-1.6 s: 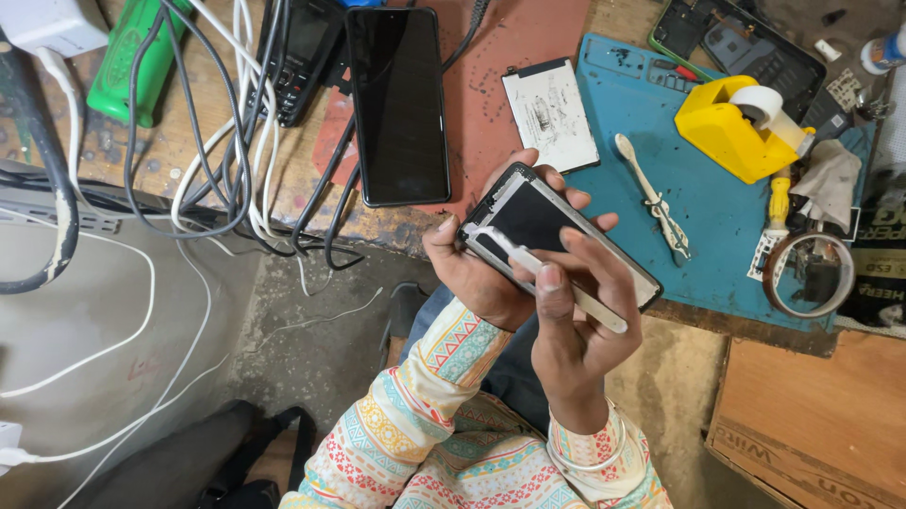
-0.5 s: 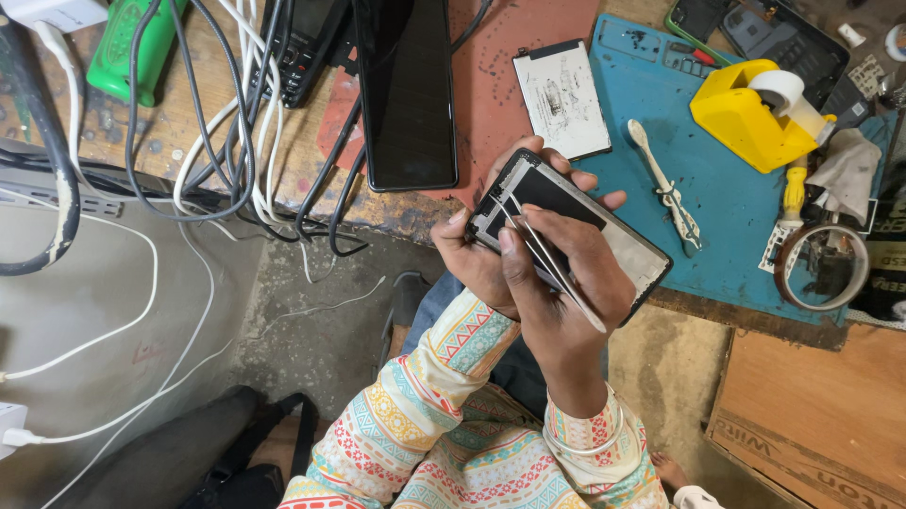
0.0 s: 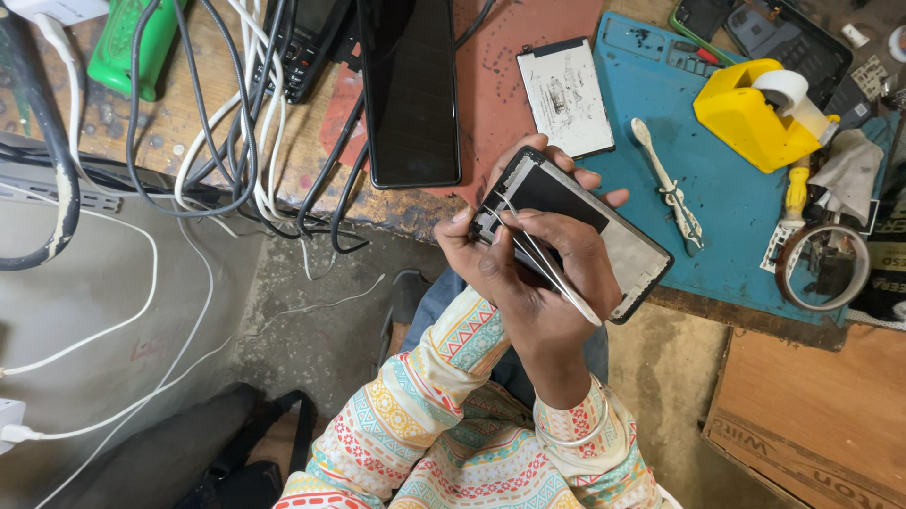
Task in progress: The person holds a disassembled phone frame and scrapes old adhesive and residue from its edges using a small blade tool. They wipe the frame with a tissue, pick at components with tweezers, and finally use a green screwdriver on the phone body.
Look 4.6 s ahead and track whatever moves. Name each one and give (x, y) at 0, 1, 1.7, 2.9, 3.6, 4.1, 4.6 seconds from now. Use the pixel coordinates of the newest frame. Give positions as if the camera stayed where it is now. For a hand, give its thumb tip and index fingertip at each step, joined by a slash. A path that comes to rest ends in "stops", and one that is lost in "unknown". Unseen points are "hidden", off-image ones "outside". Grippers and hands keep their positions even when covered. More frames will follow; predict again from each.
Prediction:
disassembled phone frame: (569, 230) (575, 246) (583, 249) (586, 243) (601, 255) (599, 251) (595, 251)
curved metal tweezers: (546, 263) (551, 281) (556, 286) (561, 283) (610, 263) (617, 222) (618, 219)
left hand: (461, 208)/(537, 150) (463, 223)/(544, 161) (465, 229)/(544, 166) (471, 223)/(549, 164) (480, 227)/(566, 166) (481, 222)/(558, 157) (478, 224)/(555, 165)
right hand: (503, 230)/(528, 219) (505, 245)/(531, 239) (507, 248)/(537, 240) (504, 259)/(535, 250) (546, 238)/(586, 227) (556, 202)/(600, 190) (565, 196)/(610, 185)

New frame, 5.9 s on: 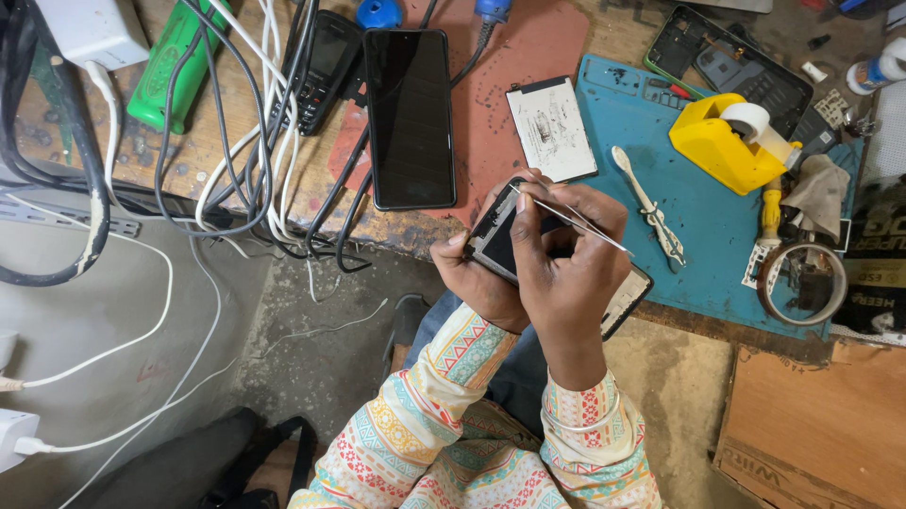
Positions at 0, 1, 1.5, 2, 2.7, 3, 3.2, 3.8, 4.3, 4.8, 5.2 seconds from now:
disassembled phone frame: (556, 254) (561, 246) (550, 244) (560, 249) (548, 252) (550, 242) (551, 244) (559, 248) (558, 240) (556, 239) (554, 226)
curved metal tweezers: (571, 218) (591, 220) (678, 262) (706, 277) (687, 299) (660, 325) (649, 351) (643, 356) (564, 312) (602, 231) (592, 209)
left hand: (454, 229)/(523, 176) (459, 232)/(526, 169) (462, 240)/(527, 174) (465, 249)/(527, 179) (454, 255)/(517, 184) (458, 249)/(518, 180) (457, 250)/(519, 180) (461, 247)/(525, 176) (462, 243)/(527, 177) (466, 235)/(536, 166) (465, 220)/(538, 159)
right hand: (519, 205)/(560, 192) (545, 201)/(581, 198) (627, 243)/(670, 239) (655, 263)/(693, 264) (640, 283)/(677, 277) (620, 310)/(648, 303) (612, 330)/(636, 324) (593, 322)/(623, 326) (510, 287)/(542, 283) (548, 220)/(576, 203) (535, 202)/(575, 183)

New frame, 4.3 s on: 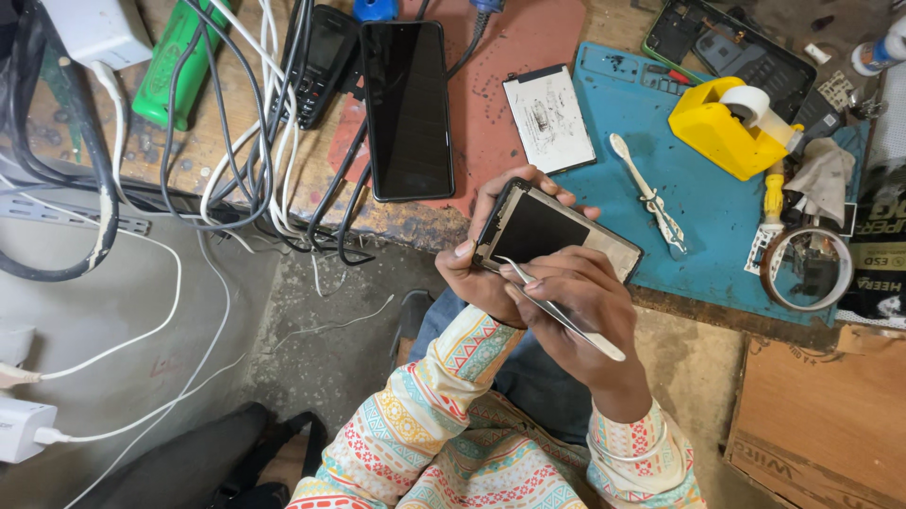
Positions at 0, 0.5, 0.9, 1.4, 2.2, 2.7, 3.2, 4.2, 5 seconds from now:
curved metal tweezers: (562, 312) (601, 230) (590, 207) (586, 196) (573, 193) (610, 196) (596, 187) (734, 174) (734, 187)
left hand: (461, 244)/(525, 177) (465, 236)/(534, 166) (463, 222)/(536, 159) (465, 217)/(530, 167) (464, 233)/(525, 173) (455, 231)/(519, 166) (459, 228)/(515, 166) (464, 210)/(521, 149) (442, 206)/(517, 148)
right hand: (509, 288)/(540, 284) (546, 220)/(573, 203) (533, 203)/(572, 183) (538, 182)/(578, 169) (525, 186)/(568, 172) (549, 189)/(611, 167) (537, 181)/(582, 155) (731, 217)/(747, 212) (732, 248)/(749, 243)

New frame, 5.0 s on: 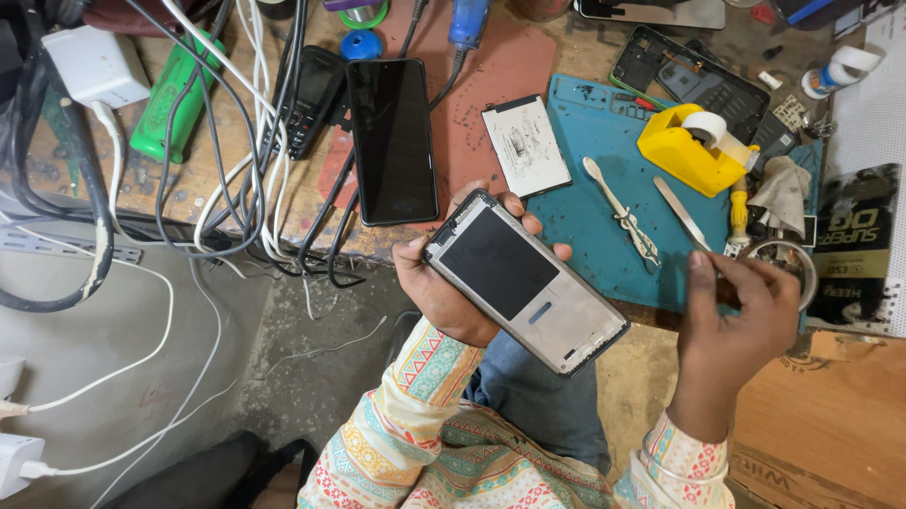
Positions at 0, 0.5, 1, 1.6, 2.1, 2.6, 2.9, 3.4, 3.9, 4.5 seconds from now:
disassembled phone frame: (525, 281) (506, 285) (508, 297) (509, 285) (504, 212) (497, 176) (494, 184) (493, 195) (519, 207) (534, 217)
curved metal tweezers: (685, 219) (685, 219) (685, 219) (685, 219) (685, 219) (685, 219) (685, 219) (682, 202) (670, 221) (642, 211)
left hand: (413, 239)/(480, 186) (404, 227)/(463, 183) (404, 218)/(499, 193) (404, 211)/(519, 184) (421, 194)/(522, 157) (430, 147)/(523, 126) (427, 153)/(524, 133) (428, 160)/(527, 147) (458, 169)/(551, 170) (478, 173)/(562, 182)
right hand: (685, 270)/(701, 264) (610, 317)/(632, 284) (571, 330)/(589, 295) (576, 315)/(578, 302) (548, 286)/(572, 260) (627, 220)/(649, 210) (633, 221)/(649, 209) (687, 215)/(705, 191) (654, 218)/(655, 198) (621, 212)/(617, 202)

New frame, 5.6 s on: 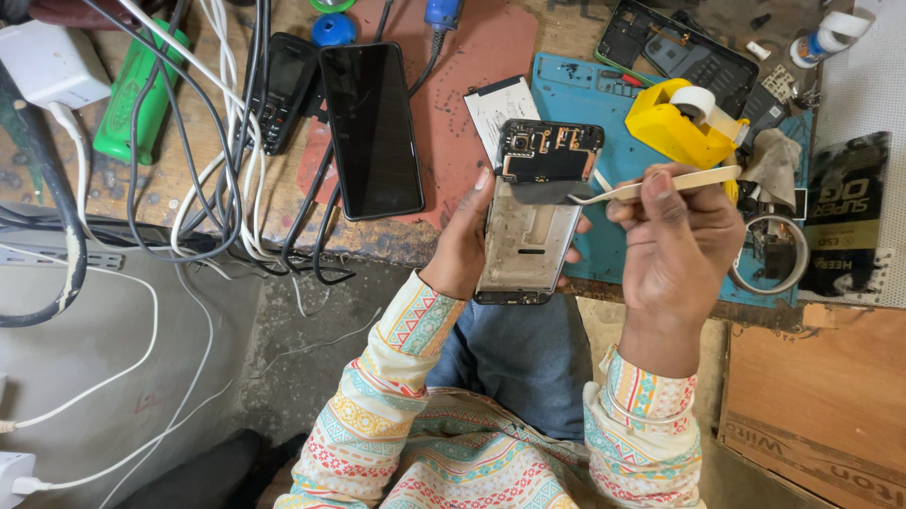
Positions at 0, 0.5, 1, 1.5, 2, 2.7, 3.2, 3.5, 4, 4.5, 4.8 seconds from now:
disassembled phone frame: (535, 212) (530, 201) (540, 210) (520, 212) (498, 211) (493, 207) (479, 189) (476, 194) (480, 198) stops
curved metal tweezers: (657, 185) (708, 184) (628, 189) (624, 127) (652, 170) (650, 178) stops
white toothbrush: (607, 188) (607, 188) (607, 188) (607, 188) (607, 188) (590, 171) (499, 216) (521, 197) (526, 194) (512, 204) (530, 195)
left hand: (479, 173)/(564, 178) (500, 172)/(563, 178) (510, 181)/(565, 190) (480, 162)/(533, 124) (450, 145)/(513, 116) (451, 143)/(511, 130) (425, 141)/(473, 106) (423, 143)/(474, 107) (422, 149)/(475, 111) (420, 152)/(474, 113) (418, 155)/(470, 116)
right hand: (660, 179)/(655, 171) (715, 178)/(703, 174) (566, 175)/(594, 156) (565, 122)/(608, 74) (646, 183)/(663, 164) (580, 164)/(618, 167) (507, 190)/(542, 204) (514, 187)/(548, 203) (516, 192)/(555, 209) (508, 197)/(548, 209) (511, 199)/(553, 209)

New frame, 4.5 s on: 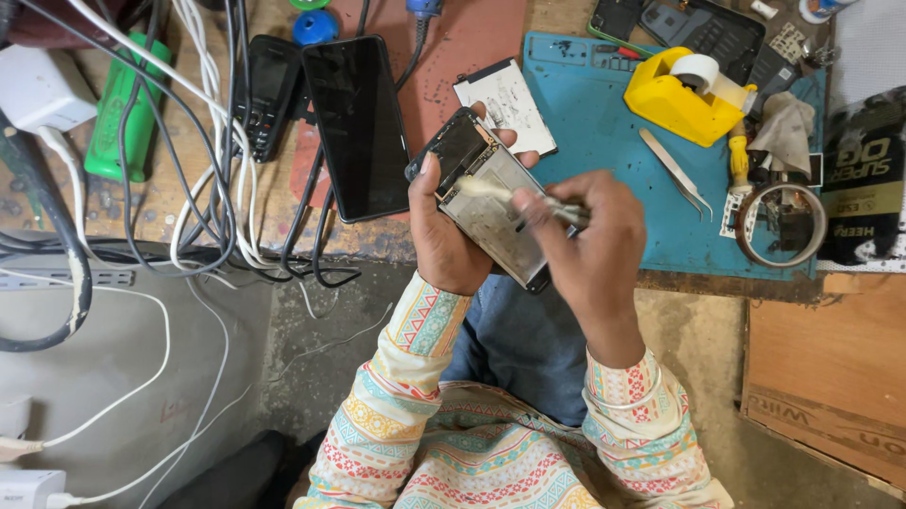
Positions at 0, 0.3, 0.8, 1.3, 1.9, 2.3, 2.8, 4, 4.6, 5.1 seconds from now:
disassembled phone frame: (490, 199) (490, 204) (481, 203) (480, 201) (481, 203) (470, 202) stops
white toothbrush: (522, 201) (541, 191) (508, 208) (493, 218) (535, 176) (502, 195) (524, 180) (465, 216) (500, 184) (483, 199)
left hand: (423, 156)/(477, 109) (421, 160)/(473, 113) (413, 158)/(467, 113) (409, 160)/(464, 113) (407, 158)/(463, 113) (398, 159)/(455, 114) (392, 160)/(453, 116) (376, 159)/(445, 114) stops
right hand: (518, 196)/(561, 204) (522, 198)/(566, 205) (503, 204)/(548, 206) (502, 203)/(548, 206) (513, 186)/(558, 198) (495, 192)/(545, 197) (495, 193)/(544, 199) (475, 200)/(524, 201) stops

